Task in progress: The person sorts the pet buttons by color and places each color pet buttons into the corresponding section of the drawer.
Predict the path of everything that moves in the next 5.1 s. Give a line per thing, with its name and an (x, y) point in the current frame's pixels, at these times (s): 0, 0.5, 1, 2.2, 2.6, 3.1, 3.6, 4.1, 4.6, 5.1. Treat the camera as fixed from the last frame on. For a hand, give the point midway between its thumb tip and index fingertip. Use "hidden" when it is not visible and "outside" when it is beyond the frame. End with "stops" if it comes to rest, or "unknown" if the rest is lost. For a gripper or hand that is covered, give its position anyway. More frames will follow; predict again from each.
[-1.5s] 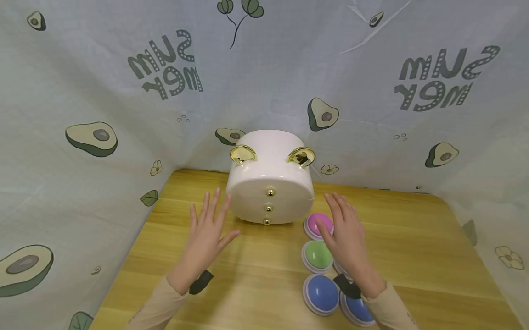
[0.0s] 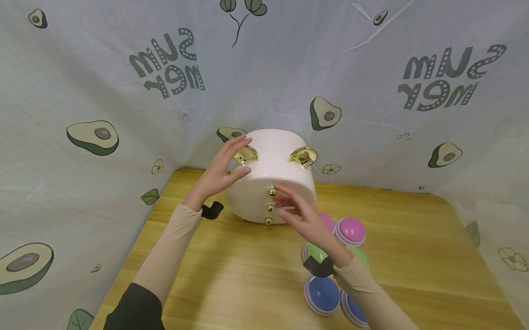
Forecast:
white arched drawer with gold knob: (271, 189) (271, 189) (271, 189) (272, 204) (271, 212) (272, 216) stops
left hand: (260, 154) (269, 156) (268, 161) stops
right hand: (286, 200) (281, 199) (276, 199) (276, 226) (276, 239) (277, 249) (279, 252) (317, 254) (343, 265) (340, 287)

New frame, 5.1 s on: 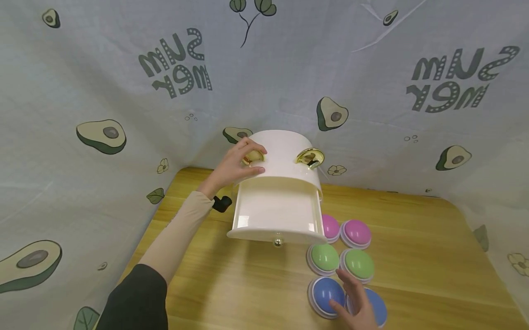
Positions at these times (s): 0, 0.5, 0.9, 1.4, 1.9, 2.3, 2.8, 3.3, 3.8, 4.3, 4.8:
blue pet button: (326, 296) (326, 296) (328, 295) (328, 296) (337, 288) (353, 270) (363, 242) (339, 222) (302, 206) (280, 196) (266, 195)
right hand: (346, 289) (341, 296) (337, 295) (336, 298) (348, 288) (367, 272) (381, 245) (354, 224) (316, 205) (289, 196) (273, 193)

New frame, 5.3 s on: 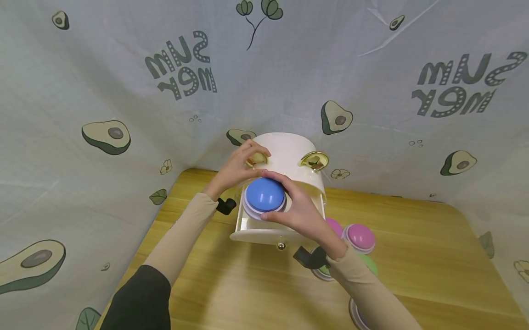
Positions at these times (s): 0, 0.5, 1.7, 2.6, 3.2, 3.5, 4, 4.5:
blue pet button: (264, 197) (261, 201) (261, 216) stops
right hand: (270, 196) (267, 199) (315, 199) (372, 228) (389, 246) (393, 259) (395, 283) (397, 302)

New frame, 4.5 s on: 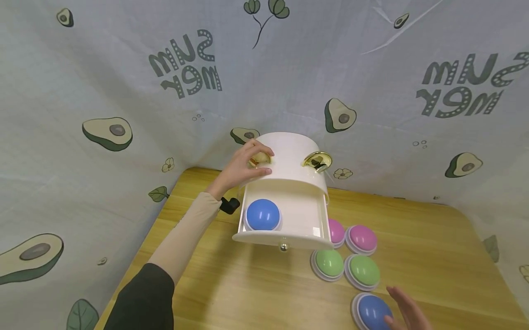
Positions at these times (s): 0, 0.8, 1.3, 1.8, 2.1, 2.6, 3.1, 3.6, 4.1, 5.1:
blue pet button: (374, 313) (374, 313) (378, 311) (382, 311) (387, 311) (394, 298) (399, 266) (394, 243) (368, 224) (315, 209)
right hand: (401, 306) (391, 314) unknown

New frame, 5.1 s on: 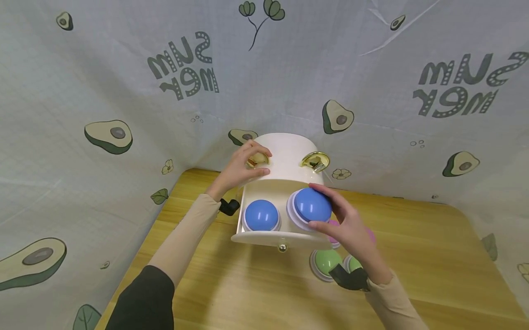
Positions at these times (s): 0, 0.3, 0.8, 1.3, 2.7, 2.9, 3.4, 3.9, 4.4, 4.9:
blue pet button: (310, 208) (303, 210) (301, 212) (303, 218) stops
right hand: (321, 206) (313, 207) (309, 208) (313, 206) (318, 236) (311, 249) (295, 268) (292, 264) (290, 260) (291, 252)

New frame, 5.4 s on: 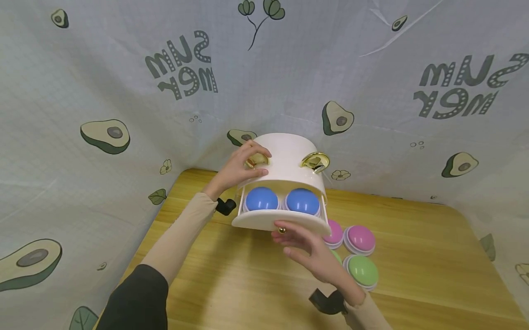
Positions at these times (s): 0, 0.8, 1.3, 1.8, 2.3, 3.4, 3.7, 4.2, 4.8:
white arched drawer with gold knob: (282, 213) (282, 200) (281, 193) stops
right hand: (289, 238) (288, 214) (287, 203) (286, 203) (290, 207) (287, 220) (286, 218) (285, 221) (285, 234)

